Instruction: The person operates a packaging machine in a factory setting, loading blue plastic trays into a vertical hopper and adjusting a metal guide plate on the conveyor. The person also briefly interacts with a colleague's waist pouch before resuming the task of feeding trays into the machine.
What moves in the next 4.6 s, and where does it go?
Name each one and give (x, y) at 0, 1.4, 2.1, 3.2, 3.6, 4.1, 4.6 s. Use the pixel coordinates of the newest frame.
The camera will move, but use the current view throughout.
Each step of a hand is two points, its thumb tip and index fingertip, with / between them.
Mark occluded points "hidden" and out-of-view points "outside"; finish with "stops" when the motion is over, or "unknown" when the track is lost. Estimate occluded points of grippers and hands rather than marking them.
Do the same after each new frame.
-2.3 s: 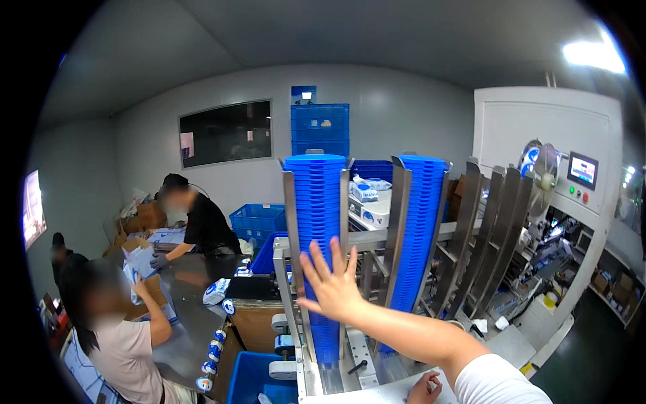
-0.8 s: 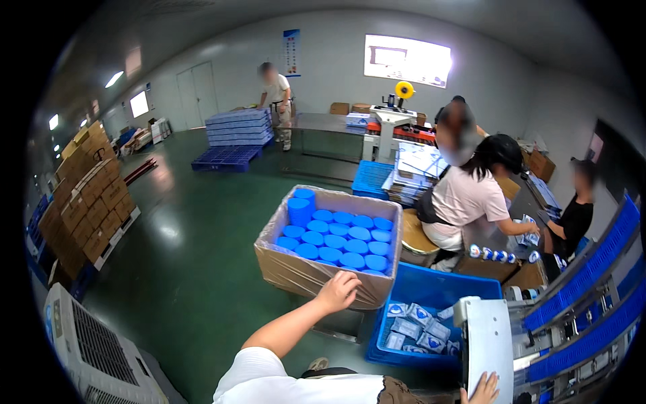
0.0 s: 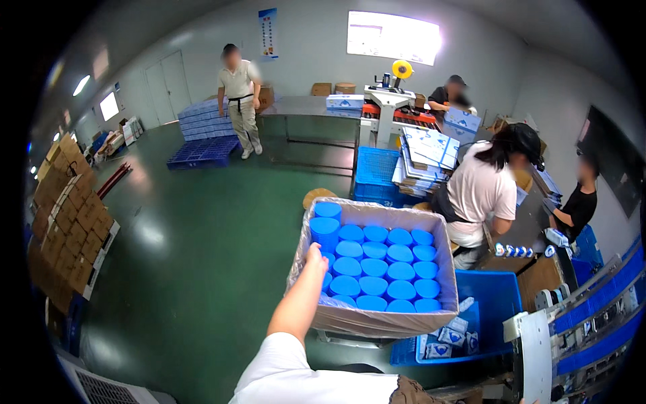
left hand: (318, 244)/(315, 250) (353, 272)/(348, 271) (353, 260)/(352, 258) (373, 259)/(371, 253) (382, 258)/(380, 252) (333, 259)/(329, 252) (345, 262)/(339, 258)
right hand: (526, 403)/(539, 398) outside/(541, 403) (511, 403)/(532, 394) (516, 401)/(535, 390) (517, 400)/(535, 389) outside/(530, 397) outside/(538, 403)

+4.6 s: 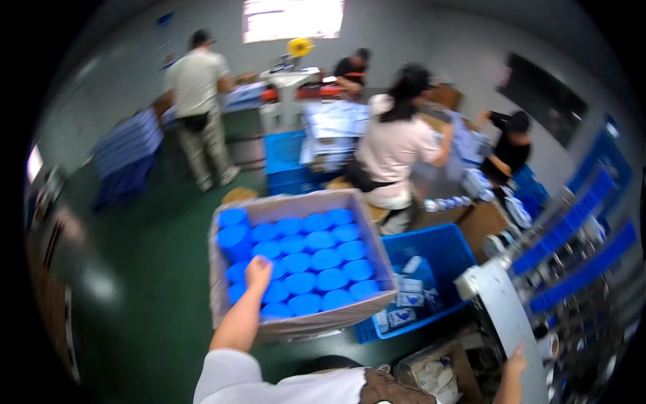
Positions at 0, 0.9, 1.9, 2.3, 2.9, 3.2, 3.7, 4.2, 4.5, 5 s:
stack of blue plastic lids: (234, 242) (234, 242) (232, 242) (234, 241) (235, 245) (234, 245) (237, 237) (412, 310) (521, 333) (531, 357)
left hand: (269, 263)/(263, 261) (221, 244)/(232, 244) (221, 243)/(226, 258) (223, 245)/(232, 246) (216, 251)/(235, 265) (215, 248)/(236, 265) (225, 231)/(237, 224) (382, 245)/(392, 247) (501, 309)/(500, 317) (517, 318)/(509, 332)
right hand: (513, 364)/(524, 343) (511, 364)/(523, 344) (507, 362)/(518, 344) (513, 363)/(523, 343) (519, 365)/(529, 341) (519, 365)/(528, 342) (508, 367)/(517, 349) (484, 358)/(508, 333) (508, 346)/(513, 338) (518, 371)/(535, 338)

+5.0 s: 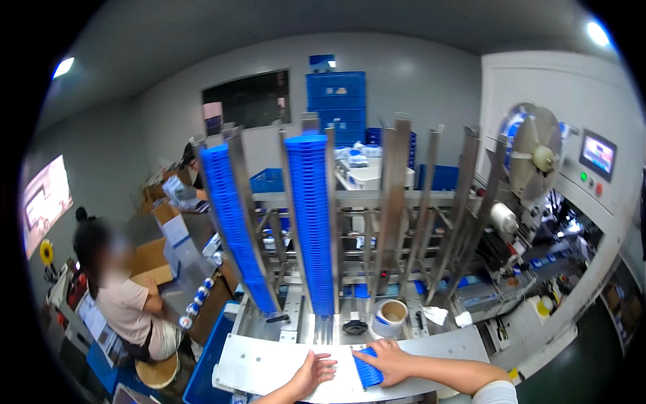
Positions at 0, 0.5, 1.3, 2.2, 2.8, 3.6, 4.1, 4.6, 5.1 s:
stack of blue plastic lids: (367, 368) (233, 93) (222, 120) (248, 93) (327, 127) hidden hidden hidden hidden
left hand: (311, 351)/(331, 357) (359, 361)/(348, 339) (364, 362)/(354, 340) (365, 363)/(357, 342) (358, 364)/(355, 345) (338, 364)/(336, 357) (338, 369)/(339, 360) (254, 374)/(240, 358) (237, 347)/(219, 343)
right hand: (378, 380)/(349, 348) (253, 120)/(224, 59) (241, 137)/(212, 102) (246, 109)/(266, 82) (322, 155)/(324, 102) (363, 378)/(376, 355) (385, 395)/(409, 376) (433, 358)/(458, 344) (440, 354)/(461, 343)

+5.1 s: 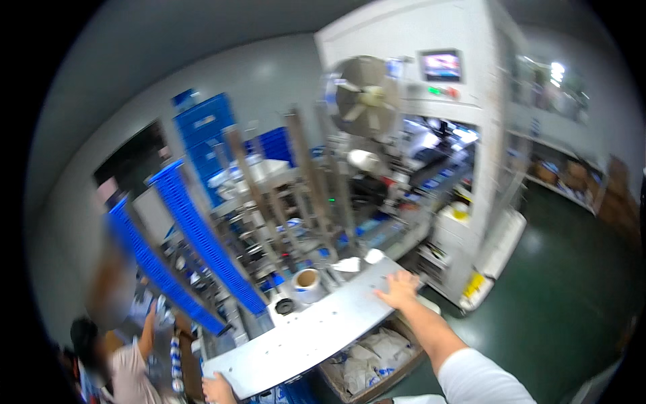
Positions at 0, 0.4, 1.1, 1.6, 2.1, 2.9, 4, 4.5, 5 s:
left hand: (218, 375)/(205, 381) (225, 372)/(210, 379) (227, 375)/(208, 380) (226, 376)/(208, 381) (226, 376)/(207, 381) (225, 377)/(207, 381) (227, 372)/(209, 378) (228, 367)/(210, 374) (228, 366)/(210, 373)
right hand: (374, 295)/(389, 278) (387, 283)/(399, 266) (393, 276)/(404, 261) (392, 279)/(403, 263) (391, 280)/(402, 264) (390, 280)/(402, 265) (396, 270)/(406, 257) (394, 267)/(406, 254) (391, 266)/(392, 255)

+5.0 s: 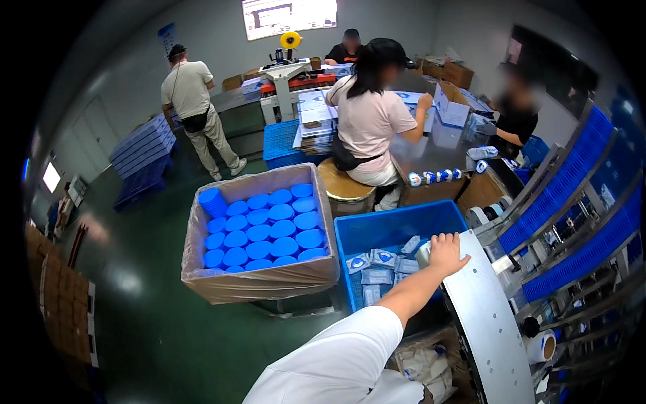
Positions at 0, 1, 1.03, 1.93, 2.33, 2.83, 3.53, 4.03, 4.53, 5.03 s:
left hand: (467, 257)/(454, 232) (452, 241)/(441, 219) (452, 241)/(441, 218) (457, 247)/(443, 225) (455, 245)/(439, 226) (459, 241)/(446, 223) (453, 241)/(443, 223) stops

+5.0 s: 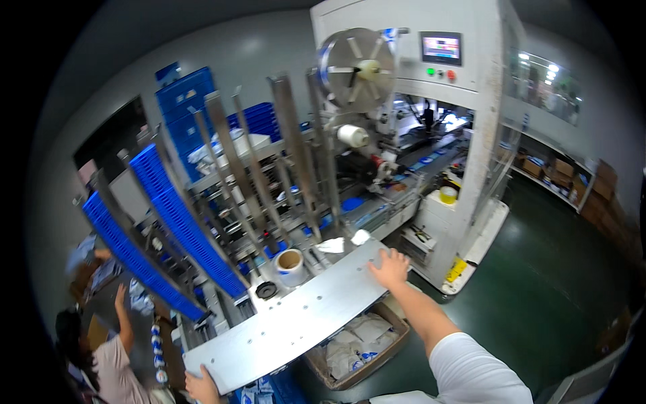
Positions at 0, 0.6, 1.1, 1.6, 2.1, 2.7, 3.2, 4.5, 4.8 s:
stack of blue plastic lids: hidden hidden hidden hidden hidden hidden hidden (261, 308) (162, 241)
left hand: (202, 368)/(185, 373) (206, 367)/(188, 372) (208, 362)/(193, 368) outside unknown
right hand: (370, 265)/(382, 251) (373, 263)/(385, 249) (377, 257)/(388, 243) (372, 247)/(385, 238) (349, 299)/(351, 281) outside/(302, 395) outside/(303, 403) (281, 324)/(247, 295) (190, 265)/(153, 217)

